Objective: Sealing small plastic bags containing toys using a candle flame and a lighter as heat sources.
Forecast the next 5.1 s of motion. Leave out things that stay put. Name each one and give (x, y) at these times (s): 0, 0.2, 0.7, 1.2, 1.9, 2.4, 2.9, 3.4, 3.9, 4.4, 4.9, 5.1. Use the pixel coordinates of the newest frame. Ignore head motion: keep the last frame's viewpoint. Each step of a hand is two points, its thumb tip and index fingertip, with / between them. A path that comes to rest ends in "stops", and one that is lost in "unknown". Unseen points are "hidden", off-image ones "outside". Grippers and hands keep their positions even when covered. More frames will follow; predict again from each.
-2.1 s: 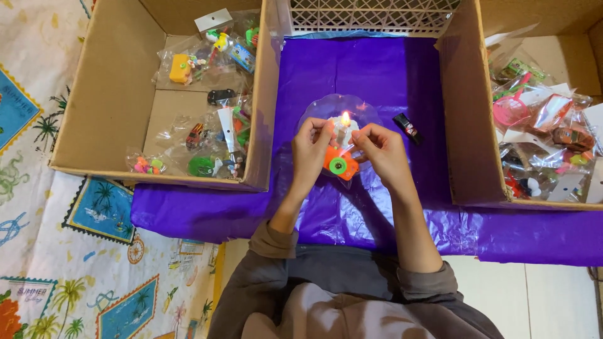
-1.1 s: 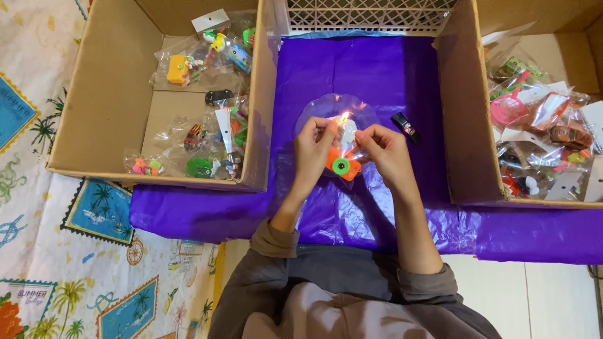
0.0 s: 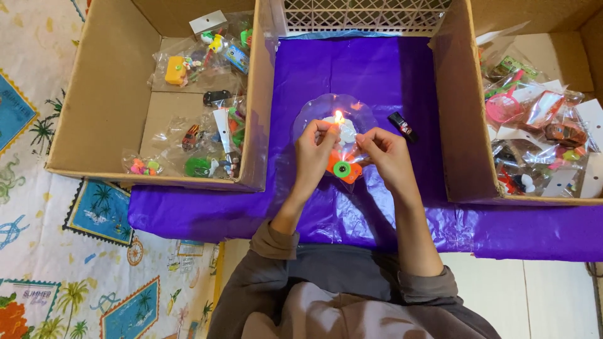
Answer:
clear bag with orange toy camera: (344, 166) (340, 164) (334, 162) (332, 180) (345, 194) (346, 193) (351, 192) (351, 194) (349, 195) (355, 197) (358, 192) (374, 189)
left hand: (335, 128)/(336, 133) (330, 126)/(332, 131) (324, 126)/(327, 130) (334, 148)/(333, 150) (354, 167)/(355, 165) (355, 171)/(357, 167) (358, 171)/(358, 167) (361, 172)/(361, 169) (359, 175)/(359, 172) (365, 174)/(367, 171) (363, 169)/(363, 167) (371, 165)/(372, 164)
right hand: (357, 137)/(356, 147) (352, 134)/(352, 145) (346, 132)/(346, 142) (343, 153)/(344, 159) (353, 169)/(354, 162) (353, 167)/(353, 157) (357, 168)/(359, 162) (358, 171)/(363, 149) (361, 173)/(360, 157) (364, 177)/(366, 170) (362, 169)/(362, 164) (374, 162)/(375, 160)

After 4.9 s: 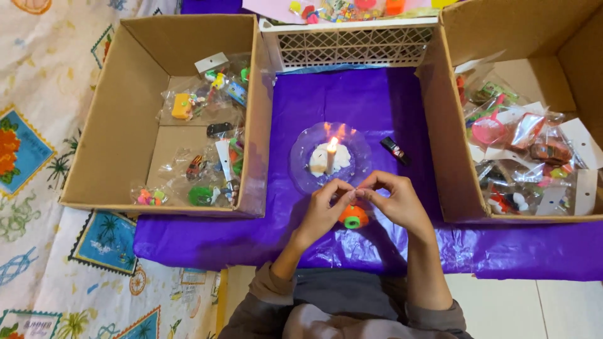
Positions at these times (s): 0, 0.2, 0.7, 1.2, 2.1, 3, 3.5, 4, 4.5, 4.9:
clear bag with orange toy camera: (353, 216) (368, 213) (354, 217) (342, 217) (331, 185) (337, 183) (346, 201) (343, 208) (350, 218) (379, 203)
left hand: (357, 194)/(357, 191) (364, 189)/(366, 189) (347, 191)/(349, 185) (334, 189)/(335, 191) (311, 157)/(317, 162) (320, 152)/(324, 160) (336, 171)/(337, 177) (341, 177)/(341, 183) (354, 192)/(353, 193) (376, 193)/(376, 181)
right hand: (356, 193)/(356, 189) (367, 186)/(367, 185) (354, 194)/(354, 199) (349, 196)/(351, 202) (350, 162)/(348, 171) (358, 157)/(357, 168) (355, 178)/(355, 175) (344, 181)/(344, 181) (351, 184)/(353, 185) (388, 185)/(389, 167)

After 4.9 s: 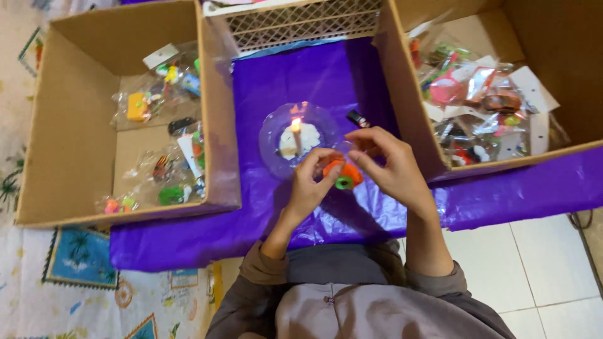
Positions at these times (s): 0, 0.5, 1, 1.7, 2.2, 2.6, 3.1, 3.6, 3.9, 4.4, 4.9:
clear bag with orange toy camera: (343, 173) (432, 136) (537, 39) (457, 59) hidden hidden hidden hidden hidden hidden hidden
clear bag with red toy strainer and green pieces: (195, 151) (195, 151) (195, 151) (195, 151) (195, 151) (195, 151) (214, 151) (138, 117) (133, 97) (295, 122) (293, 190)
left hand: (340, 164)/(340, 153) (376, 131)/(382, 121) (442, 133)/(445, 111) (399, 142)/(408, 116) (209, 119)/(210, 108) (195, 151)/(186, 134) (213, 167)/(212, 149) (163, 128)/(147, 115) (157, 107)/(157, 116) (239, 167)/(214, 142) (282, 164)/(281, 146)
right hand: (348, 153)/(347, 135) (450, 130)/(485, 89) (509, 82)/(572, 40) (453, 72)/(441, 61) (244, 120)/(228, 116) (193, 137)/(178, 135) (201, 143)/(174, 147) (197, 143)/(189, 103) (198, 142)/(200, 97) (318, 104)/(319, 94) (300, 181)/(299, 168)

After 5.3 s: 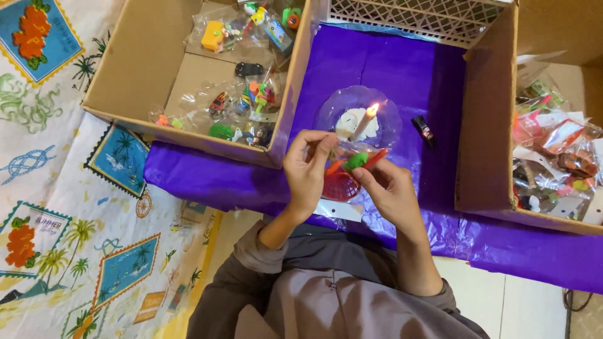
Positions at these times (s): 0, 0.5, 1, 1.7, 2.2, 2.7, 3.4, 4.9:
left hand: (331, 136)/(333, 139) (332, 147)/(333, 147) (347, 196)/(342, 151) (346, 192)/(346, 153) (342, 200)/(343, 162) (333, 209)/(342, 173) (350, 173)/(351, 132) (356, 149)/(354, 148)
right hand: (353, 168)/(350, 165) (372, 168)/(367, 168) (410, 152)/(403, 149) (409, 161)/(408, 161) (394, 162)/(397, 163) (383, 179)/(386, 197) (370, 177)/(377, 188) (371, 156)/(371, 161)

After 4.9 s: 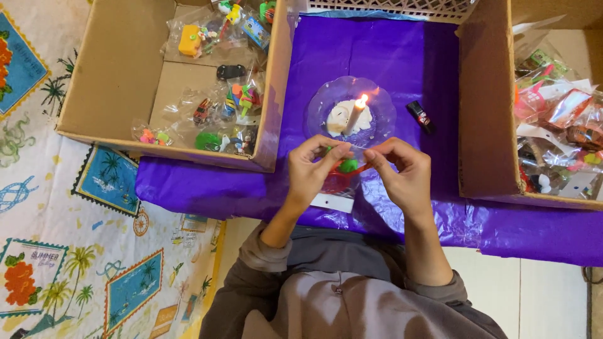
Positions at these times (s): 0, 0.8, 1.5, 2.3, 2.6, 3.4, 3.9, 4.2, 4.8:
clear bag with red toy strainer and green pieces: (341, 175) (347, 180) (350, 173) (354, 180) (354, 177) (357, 172) (353, 167) stops
left hand: (349, 147)/(347, 145) (351, 143)/(354, 151) (359, 154)/(355, 142) (359, 158)/(361, 159) (360, 157)/(361, 156) (339, 139)/(341, 141) (354, 145)/(353, 147) (352, 146)/(353, 149) (353, 151)/(354, 147)
right hand: (366, 152)/(367, 157) (364, 151)/(365, 157) (372, 155)/(374, 144) (365, 163)/(368, 149) (365, 163)/(365, 155) (391, 144)/(392, 146) (363, 152)/(365, 145) (359, 153)/(359, 149) (359, 154)/(362, 151)

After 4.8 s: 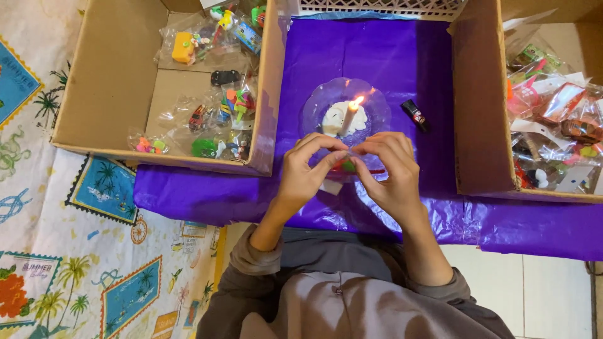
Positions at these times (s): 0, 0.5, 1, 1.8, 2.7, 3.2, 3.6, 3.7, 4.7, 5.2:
clear bag with red toy strainer and green pieces: (345, 169) (345, 162) (338, 165) (356, 170) (350, 182) (357, 179) (358, 177) (359, 176) (358, 174) (351, 172)
left hand: (345, 152)/(346, 149) (340, 143)/(341, 144) (323, 135)/(325, 134) (359, 149)/(360, 149) (359, 157)/(361, 150) (363, 163)/(367, 157) (363, 157)/(368, 152) (365, 157)/(368, 151) (361, 152)/(363, 153) (355, 141)/(354, 146)
right hand: (352, 156)/(354, 152) (356, 149)/(356, 149) (367, 151)/(375, 134) (359, 155)/(372, 134) (362, 162)/(364, 162) (368, 154)/(370, 155) (367, 154)/(370, 151) (371, 151)/(372, 149) (367, 151)/(369, 150) (373, 141)/(361, 140)

